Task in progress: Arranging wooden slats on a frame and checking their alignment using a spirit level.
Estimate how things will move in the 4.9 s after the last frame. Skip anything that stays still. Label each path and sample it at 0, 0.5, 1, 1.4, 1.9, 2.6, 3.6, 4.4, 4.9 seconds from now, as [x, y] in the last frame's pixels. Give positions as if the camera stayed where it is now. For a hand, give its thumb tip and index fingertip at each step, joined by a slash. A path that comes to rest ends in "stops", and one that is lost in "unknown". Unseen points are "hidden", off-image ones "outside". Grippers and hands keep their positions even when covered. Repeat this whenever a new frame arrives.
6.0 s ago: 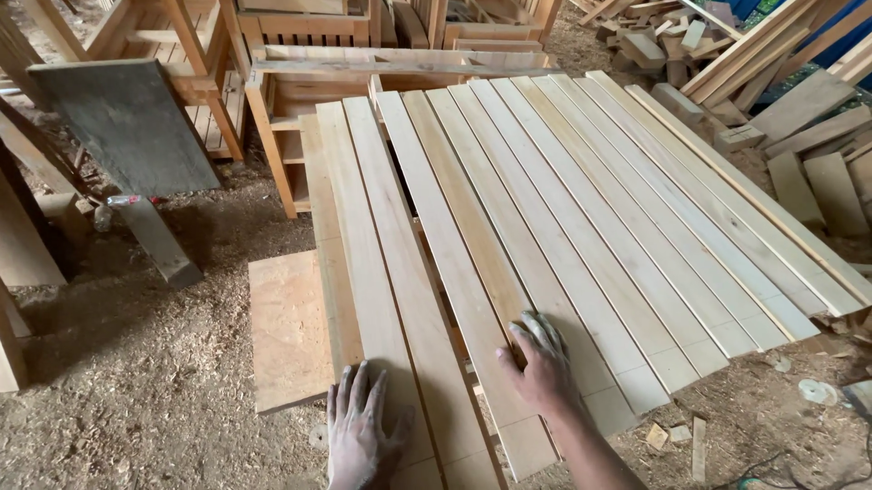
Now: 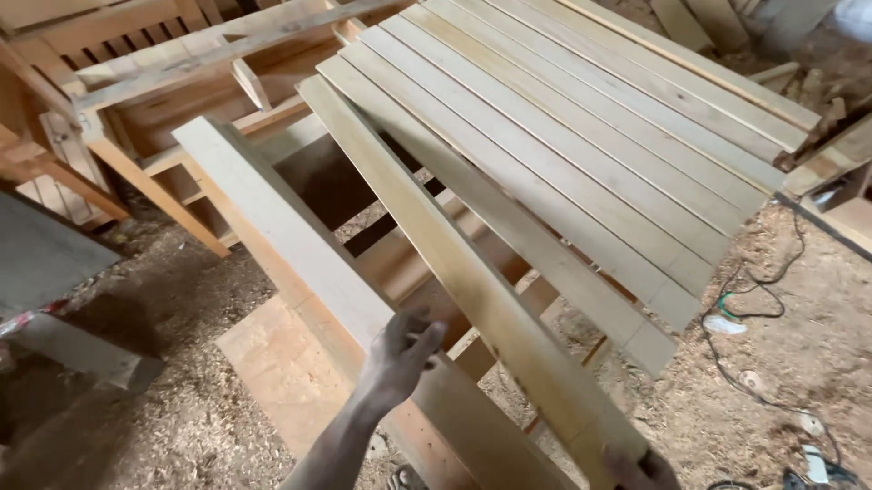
whitish wooden slat: [327, 272] [303, 266] hidden hidden hidden hidden hidden hidden hidden
yellowish wooden slat: [461, 272] [369, 275] [356, 312] [391, 320] [395, 326] hidden hidden hidden hidden
pale wooden slat: [501, 218] [501, 218] [501, 218] [524, 205] [512, 273] [395, 315] hidden hidden hidden
pale wooden slat: [526, 192] [526, 192] [526, 192] [526, 192] [526, 192] [526, 192] [529, 206] [376, 295] [364, 305]
left hand: [439, 324]/[427, 313] [405, 333]/[412, 348] [389, 367]/[378, 380] [420, 394]/[389, 388] [448, 398]/[397, 384] [476, 362]/[379, 347] [452, 335]/[379, 332] [463, 349]/[360, 338] [451, 342]/[367, 345]

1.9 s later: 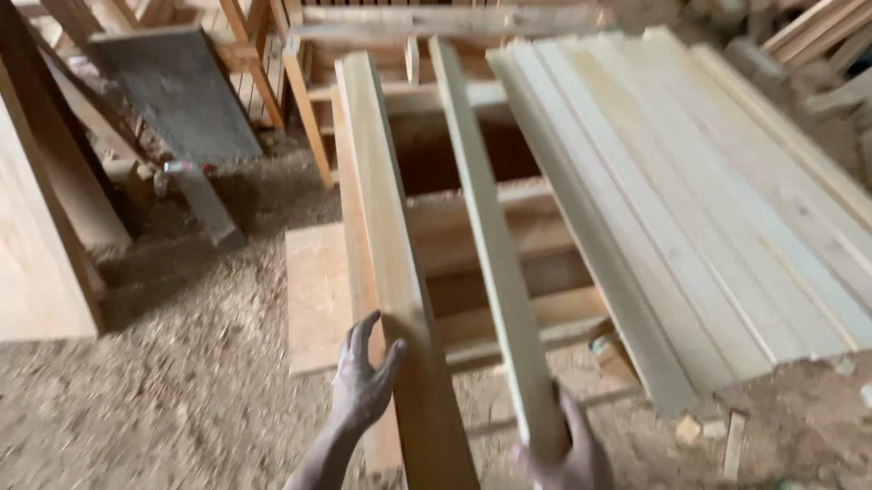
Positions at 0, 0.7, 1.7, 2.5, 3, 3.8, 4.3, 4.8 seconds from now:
pale wooden slat: [496, 259] [398, 256] hidden hidden hidden hidden hidden hidden
pale wooden slat: [583, 225] [583, 225] [572, 242] [400, 242] [389, 246] [395, 242] hidden hidden
pale wooden slat: [612, 214] [612, 214] [612, 214] [612, 214] [619, 214] [500, 218] [405, 239] [385, 237]
left hand: [401, 343]/[372, 312] [440, 331]/[375, 275] [435, 301]/[384, 268] [435, 313]/[364, 257] [431, 305]/[370, 272] [434, 296]/[369, 264] [451, 285]/[369, 250] [442, 316]/[372, 255]
right hand: [517, 450]/[556, 388] [475, 440]/[501, 389] [593, 389]/[610, 328] [523, 372]/[541, 314] [658, 337]/[664, 289] [554, 365]/[571, 301] [459, 405]/[471, 334] [672, 319]/[723, 282]

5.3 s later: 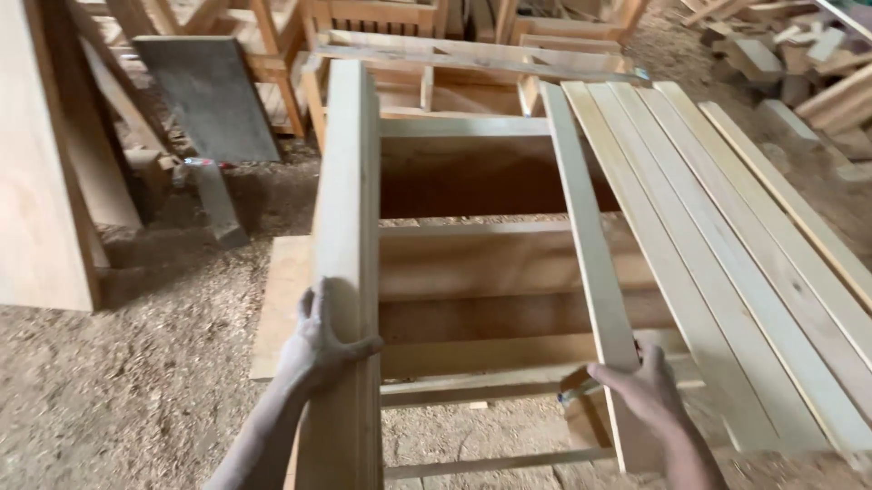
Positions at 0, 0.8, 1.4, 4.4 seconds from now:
pale wooden slat: [594, 265] [386, 274] [280, 270] [235, 277]
left hand: [381, 345]/[308, 277] [342, 301]/[323, 276] [339, 316]/[305, 274] [248, 312]/[277, 326]
right hand: [592, 374]/[646, 342] [399, 422]/[461, 351] [344, 436]/[395, 384] unknown

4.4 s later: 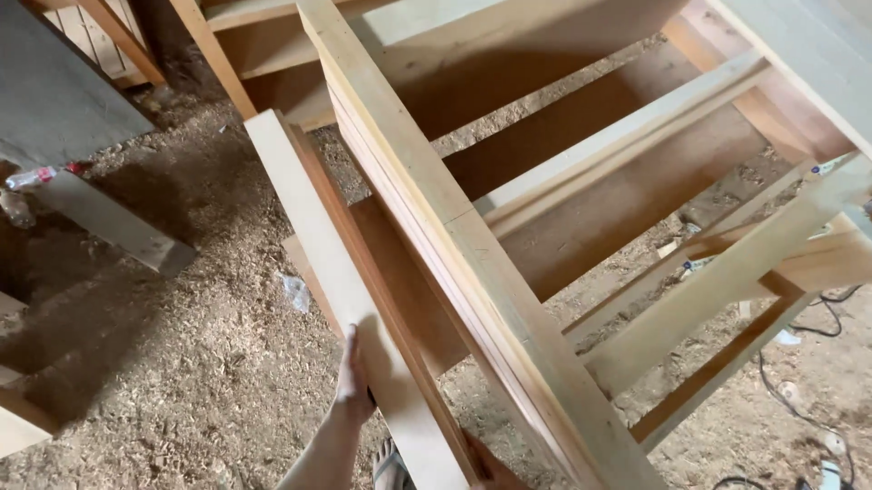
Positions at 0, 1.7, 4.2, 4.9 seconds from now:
yellow-streaked wooden slat: [774, 68] [774, 68] [749, 88] hidden
pale wooden slat: [796, 57] [796, 57] hidden [721, 105]
left hand: [350, 333]/[372, 329] [467, 362]/[438, 349] [790, 132]/[740, 123] [839, 105]/[749, 111]

